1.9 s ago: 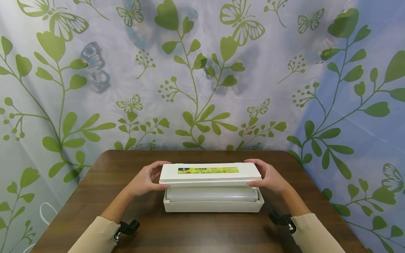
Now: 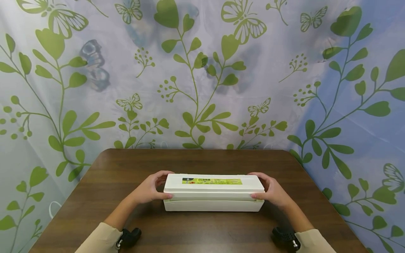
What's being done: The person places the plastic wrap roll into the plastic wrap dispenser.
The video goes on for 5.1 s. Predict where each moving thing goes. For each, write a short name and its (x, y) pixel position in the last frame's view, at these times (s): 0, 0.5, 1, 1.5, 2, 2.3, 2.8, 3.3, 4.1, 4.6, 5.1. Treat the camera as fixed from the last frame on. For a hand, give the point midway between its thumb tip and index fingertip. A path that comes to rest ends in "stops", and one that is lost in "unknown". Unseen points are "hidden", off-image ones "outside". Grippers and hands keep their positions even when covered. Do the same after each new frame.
left hand: (176, 185) (176, 187) (176, 188) (175, 189) (174, 189) (174, 189) (174, 190) (174, 193) stops
right hand: (253, 186) (254, 187) (254, 187) (255, 188) (255, 189) (255, 189) (255, 190) (256, 192) stops

